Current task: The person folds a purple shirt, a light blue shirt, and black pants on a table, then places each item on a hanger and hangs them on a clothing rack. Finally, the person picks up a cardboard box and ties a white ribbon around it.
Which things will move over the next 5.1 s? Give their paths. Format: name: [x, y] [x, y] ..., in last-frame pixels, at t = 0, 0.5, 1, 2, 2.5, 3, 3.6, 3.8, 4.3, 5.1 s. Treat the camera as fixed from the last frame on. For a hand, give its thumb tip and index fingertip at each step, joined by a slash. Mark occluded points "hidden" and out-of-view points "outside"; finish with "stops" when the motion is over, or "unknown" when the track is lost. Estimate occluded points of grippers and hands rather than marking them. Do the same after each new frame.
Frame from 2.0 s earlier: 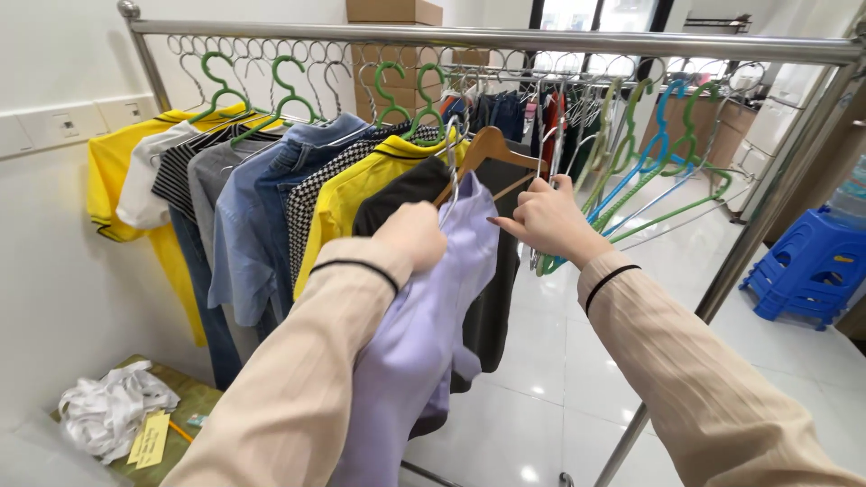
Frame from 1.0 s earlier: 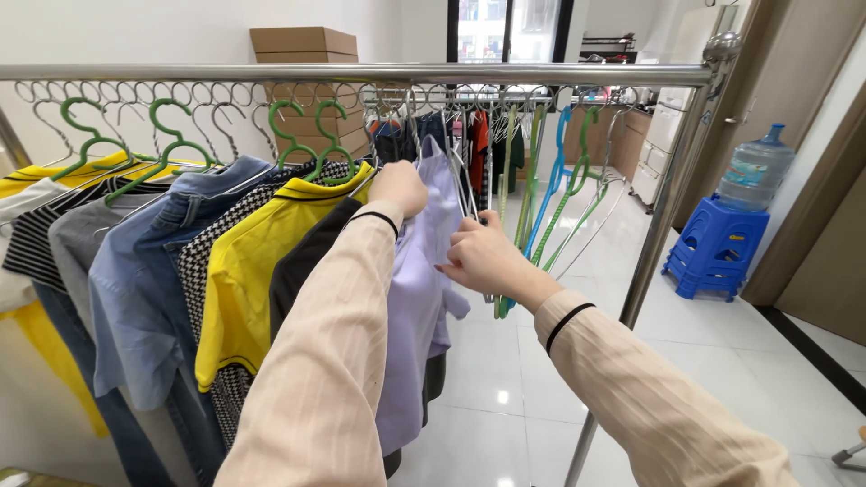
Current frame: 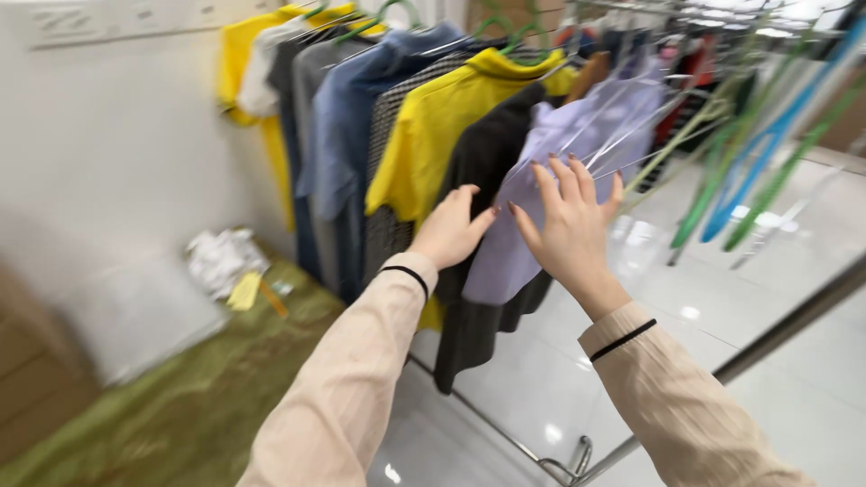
left hand: [492, 211]/[477, 190] [373, 378]/[354, 359] outside outside outside outside outside outside outside outside
right hand: [514, 206]/[536, 169] [415, 340]/[429, 292] outside outside outside outside outside outside/[73, 475] [103, 462]/[142, 412] [69, 473]/[53, 458]

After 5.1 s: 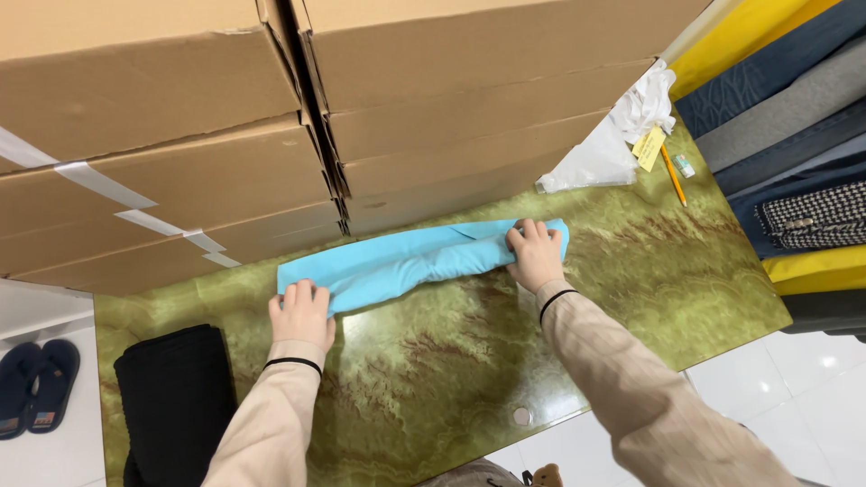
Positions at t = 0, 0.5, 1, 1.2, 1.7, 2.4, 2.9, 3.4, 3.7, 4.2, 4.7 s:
light blue polo shirt: [422, 262] [420, 280] [424, 272] [416, 279] [422, 272] [423, 284] [428, 296] [428, 296] [428, 297] [427, 287] [426, 289]
left hand: [326, 322]/[320, 302] [332, 339]/[323, 309] [354, 355]/[340, 339] [349, 360]/[331, 335] [339, 346]/[336, 326] [338, 325]/[332, 313] [357, 371]/[360, 342] [342, 368]/[344, 349] [349, 373]/[348, 355] [368, 384]/[348, 370] [356, 370]/[355, 343]
right hand: [512, 264]/[517, 249] [512, 295]/[509, 256] [521, 316]/[527, 289] [524, 314]/[534, 286] [515, 298]/[523, 281] [499, 329]/[496, 303] [510, 357]/[512, 323] [507, 350]/[516, 323] [508, 362]/[512, 329] [514, 342]/[515, 311] [520, 318]/[525, 300]

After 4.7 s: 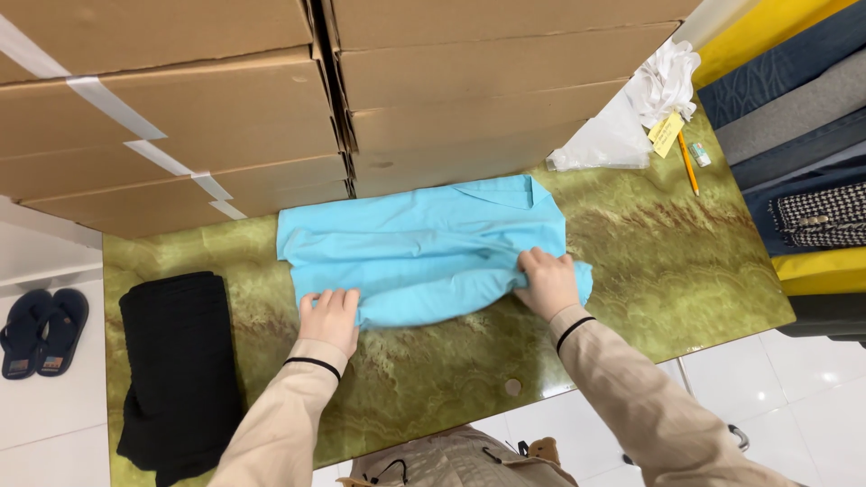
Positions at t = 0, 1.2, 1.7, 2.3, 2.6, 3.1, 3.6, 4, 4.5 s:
light blue polo shirt: [428, 253] [433, 281] [439, 286] [441, 334] [445, 342] [447, 359] [447, 362] [448, 382] [433, 423]
left hand: [353, 328]/[353, 302] [383, 345]/[365, 318] [379, 365]/[370, 363] [386, 463]/[385, 459] [382, 466]/[377, 461] [417, 483]/outside [436, 467]/[427, 463] outside outside
right hand: [519, 290]/[525, 271] [518, 297]/[525, 272] [531, 316]/[529, 300] [550, 433]/[549, 431] [547, 458]/[548, 456] outside/[518, 485] outside outside [393, 447]/[385, 437]

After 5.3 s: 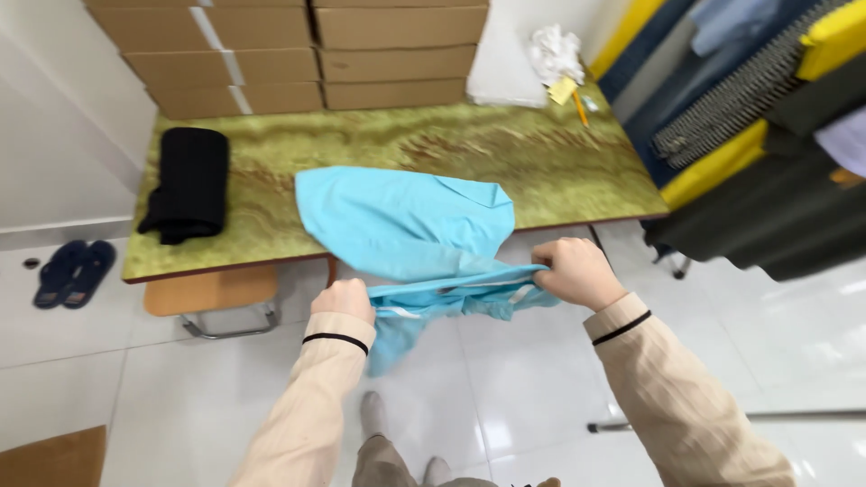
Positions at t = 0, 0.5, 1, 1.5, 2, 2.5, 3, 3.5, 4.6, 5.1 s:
light blue polo shirt: [413, 250] [504, 366] [484, 341] [597, 259] [776, 240] [781, 214] [754, 189] [758, 191] [690, 173] [649, 175]
silver wire hanger: hidden hidden hidden hidden outside outside outside outside [811, 181] [851, 177]
left hand: [359, 309]/[358, 305] [397, 312]/[397, 314] [416, 268]/[412, 270] [556, 215]/[528, 218] [749, 164]/[718, 172] [814, 161]/[789, 168] [774, 141]/[750, 144] [781, 135]/[755, 140] [697, 91]/[681, 96] [652, 90]/[647, 101]
right hand: [546, 276]/[546, 277] [604, 317]/[588, 316] [605, 280]/[598, 277] [754, 267]/[740, 256] outside outside outside outside [797, 168]/[786, 161] outside/[861, 164]

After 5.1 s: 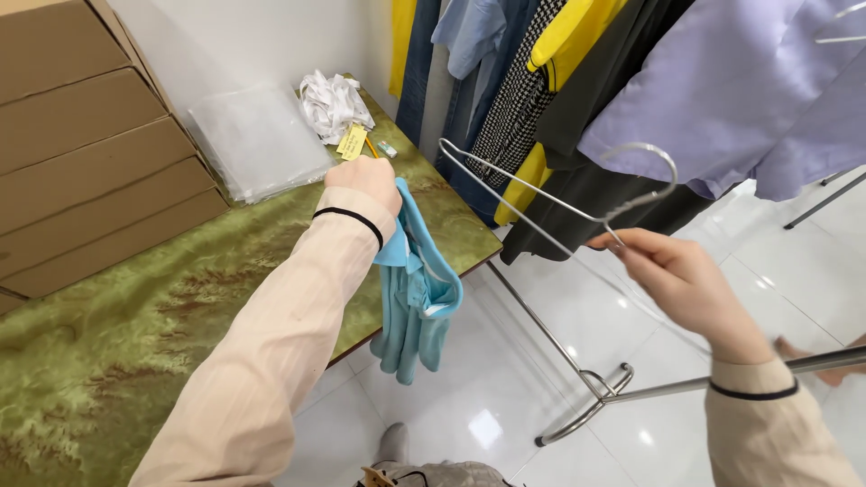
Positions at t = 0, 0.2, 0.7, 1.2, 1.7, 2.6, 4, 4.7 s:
light blue polo shirt: [414, 284] [414, 288] [417, 289] [416, 288] [441, 304] [428, 285] [452, 285] [477, 291]
silver wire hanger: [595, 250] [604, 263] [582, 266] [576, 254] [507, 267] [473, 207] [466, 226] [499, 215]
left hand: [373, 188]/[379, 196] [373, 189]/[378, 196] [376, 196]/[382, 201] [377, 197]/[382, 202] [450, 221]/[438, 224] [444, 209]/[420, 200] [440, 249]/[427, 251] [442, 220]/[429, 216]
right hand: [620, 250]/[594, 245] [639, 260]/[604, 258] [619, 262]/[587, 261] [614, 247]/[589, 245] [535, 260]/[513, 248] [520, 289]/[514, 276] [511, 246]/[514, 265] [586, 265]/[598, 287]

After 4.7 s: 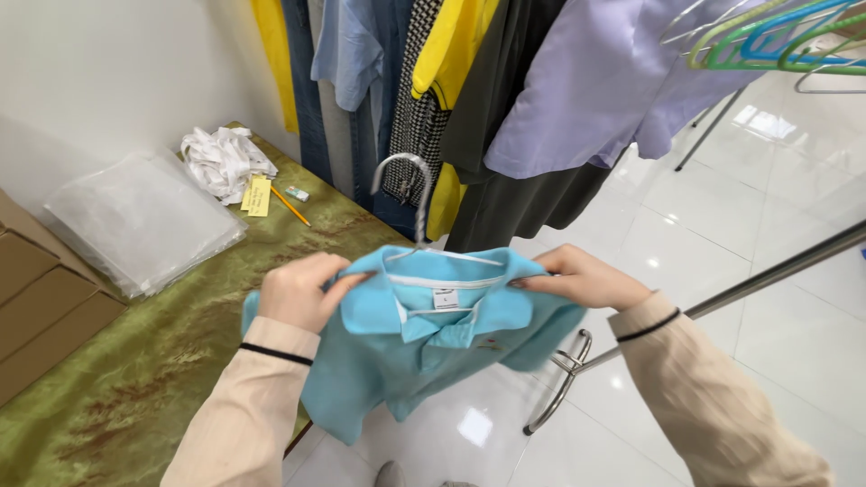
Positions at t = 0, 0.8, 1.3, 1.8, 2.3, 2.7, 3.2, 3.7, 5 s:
light blue polo shirt: [419, 338] [465, 278] [459, 324] [522, 276] [606, 175] [652, 122] [688, 114] [666, 139] [446, 405]
silver wire hanger: [422, 250] [439, 217] [442, 258] [536, 218] [705, 3] outside outside outside hidden
bunch of empty hangers: [771, 41] [771, 41] [771, 41] outside outside outside outside outside hidden
left hand: [365, 273]/[350, 272] [458, 291]/[450, 303] [402, 326]/[386, 324] [478, 280]/[461, 285] [621, 89]/[595, 104] outside outside outside outside
right hand: [517, 283]/[533, 301] [446, 346]/[449, 342] [693, 59]/[709, 47] [671, 34]/[696, 27] [729, 64]/[751, 55] [756, 73]/[768, 59] [768, 70]/[781, 56] [764, 89]/[765, 61] outside

